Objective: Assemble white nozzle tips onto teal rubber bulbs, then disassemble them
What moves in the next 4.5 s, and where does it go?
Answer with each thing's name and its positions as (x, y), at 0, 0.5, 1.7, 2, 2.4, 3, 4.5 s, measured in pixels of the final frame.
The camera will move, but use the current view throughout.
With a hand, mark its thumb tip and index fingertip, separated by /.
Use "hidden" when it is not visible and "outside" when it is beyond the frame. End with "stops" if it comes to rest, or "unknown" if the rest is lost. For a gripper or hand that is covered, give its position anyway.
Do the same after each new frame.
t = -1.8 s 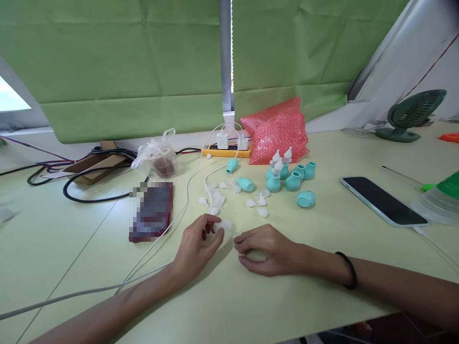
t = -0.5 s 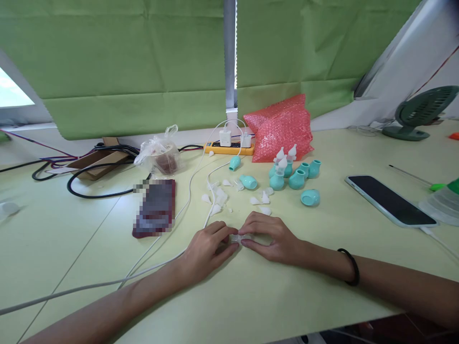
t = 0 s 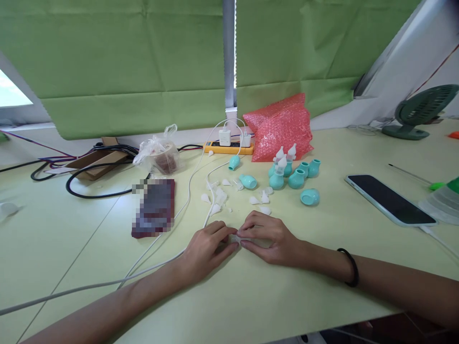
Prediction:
left hand: (236, 244)/(238, 238) (237, 242)/(238, 238) (238, 249)/(239, 225) (235, 245)/(237, 233) (236, 245)/(237, 232) (237, 246)/(239, 235) (234, 250)/(238, 249)
right hand: (245, 243)/(237, 240) (245, 241)/(238, 238) (244, 244)/(241, 230) (243, 246)/(240, 234) (243, 248)/(238, 232) (242, 249)/(239, 234) (244, 251)/(236, 241)

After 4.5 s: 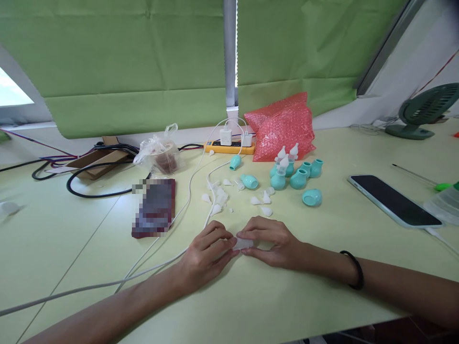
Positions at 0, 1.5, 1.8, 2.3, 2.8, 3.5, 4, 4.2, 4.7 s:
teal rubber bulb: (250, 182) (250, 182) (250, 182) (250, 182) (247, 180) (253, 224) (257, 236) (257, 238) (257, 244)
clear plastic connector: (242, 244) (238, 244) (237, 243) (232, 236) (225, 233) (226, 228) (232, 239) (232, 242) (238, 249)
left hand: (235, 251)/(239, 250) (243, 253)/(243, 246) (242, 253)/(243, 238) (234, 243)/(231, 234) (227, 238)/(223, 233) (231, 234)/(225, 228) (239, 243)/(227, 239) (239, 250)/(229, 247) (231, 257)/(242, 260)
right hand: (245, 253)/(238, 242) (247, 250)/(245, 253) (247, 246)/(245, 248) (249, 251)/(240, 221) (249, 189)/(242, 185) (256, 237)/(250, 218) (254, 239)/(249, 232) (249, 245)/(249, 233) (252, 262)/(244, 246)

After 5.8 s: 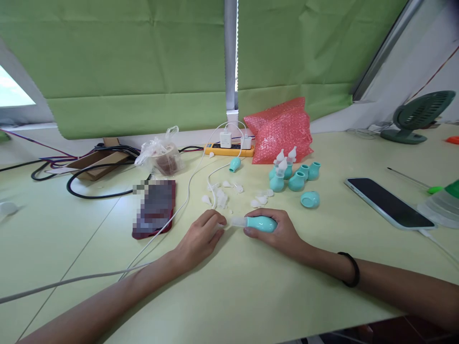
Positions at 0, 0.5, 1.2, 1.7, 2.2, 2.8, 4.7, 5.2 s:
teal rubber bulb: (262, 224) (258, 232) (261, 234) (261, 235) (258, 226) (242, 172) hidden (248, 183)
clear plastic connector: (239, 222) (236, 232) (239, 235) (239, 237) (239, 218) (243, 162) hidden (249, 172)
white nozzle tip: (223, 226) (227, 231) (229, 235) (229, 238) (231, 216) (242, 154) (250, 164) (250, 164)
clear plastic connector: hidden hidden (221, 198) (221, 198) (221, 198) (221, 198) (221, 198) (220, 211)
left hand: (220, 229)/(226, 228) (229, 235)/(227, 220) (232, 240)/(234, 234) (232, 239)/(235, 239) (223, 226)/(224, 209) (216, 218)/(222, 210) unknown
right hand: (246, 230)/(247, 221) (248, 239)/(244, 231) (247, 243)/(246, 233) (244, 245)/(246, 236) (248, 231)/(244, 221) (242, 169)/(237, 147) (243, 207)/(233, 217) (228, 212)/(217, 208)

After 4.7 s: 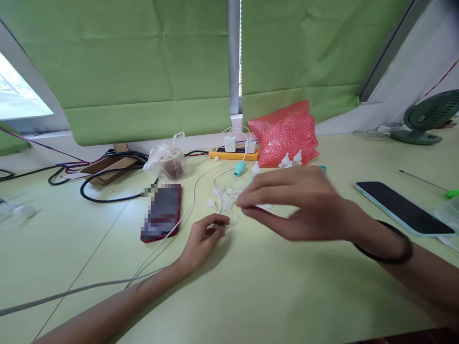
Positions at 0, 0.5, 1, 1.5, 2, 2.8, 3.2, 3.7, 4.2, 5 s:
clear plastic connector: (227, 203) (226, 215) (225, 227) (233, 232) (236, 239) (235, 239) (235, 238) (236, 237) stops
right hand: (250, 213)/(241, 222) (234, 216)/(223, 212) (238, 225)/(224, 216) (236, 220)/(230, 220) (242, 235)/(238, 231) (244, 241)/(239, 244) (246, 243)/(237, 242) (246, 243)/(236, 241) (246, 243)/(237, 243) (243, 241)/(235, 231)

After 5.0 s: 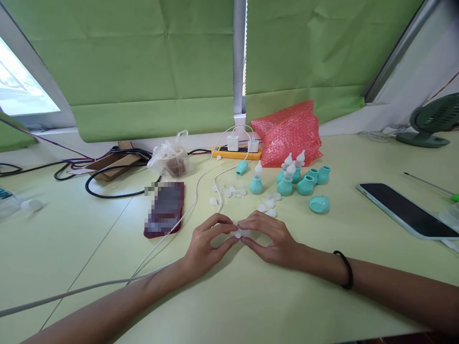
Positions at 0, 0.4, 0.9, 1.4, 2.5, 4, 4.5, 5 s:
teal rubber bulb: (319, 204) (319, 204) (319, 204) (319, 204) (320, 204) (262, 243) (263, 246) (265, 248)
clear plastic connector: (241, 232) (238, 234) (237, 236) (238, 235) (236, 228) (242, 243) (245, 249) (249, 254)
left hand: (237, 237)/(240, 229) (241, 243)/(242, 226) (242, 247)/(242, 232) (240, 240)/(243, 229) (240, 237)/(238, 226) (241, 251)/(246, 246) (243, 255)/(254, 245) (243, 260)/(257, 246)
right hand: (245, 239)/(238, 228) (246, 239)/(240, 236) (247, 241)/(241, 239) (246, 240)/(241, 237) (311, 209)/(314, 196) (257, 250)/(247, 241) (259, 261)/(250, 252) (260, 271)/(256, 261)

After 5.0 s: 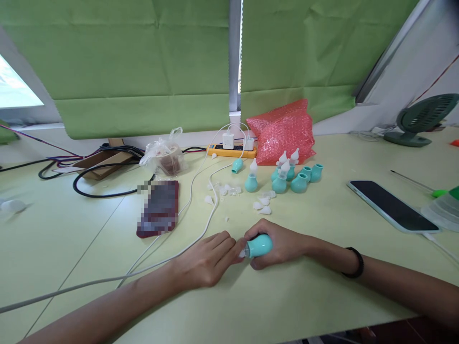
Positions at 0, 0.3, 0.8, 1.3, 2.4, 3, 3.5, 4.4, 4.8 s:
teal rubber bulb: (260, 246) (261, 248) (262, 248) (263, 225) (221, 246) (221, 247) (218, 246) (230, 251) (230, 252)
clear plastic connector: (244, 251) (246, 255) (244, 253) (247, 220) (233, 236) (237, 242) (233, 239) (238, 246) (238, 247)
white nozzle tip: (265, 210) (265, 210) (265, 210) (265, 210) (265, 210) (253, 232) (243, 236) (247, 244) (247, 244)
left hand: (238, 258)/(251, 243) (235, 263)/(250, 249) (237, 268)/(251, 255) (227, 234)/(237, 208) (224, 251)/(234, 235) (237, 252)/(237, 242) (236, 248)/(232, 241) (239, 257)/(241, 242) (240, 257)/(241, 242)
right hand: (254, 268)/(250, 258) (255, 272)/(249, 259) (254, 277)/(253, 265) (244, 230)/(247, 229) (268, 212)/(267, 211) (258, 235)/(255, 230) (252, 241)/(250, 236) (253, 251)/(249, 253) (252, 251)/(252, 254)

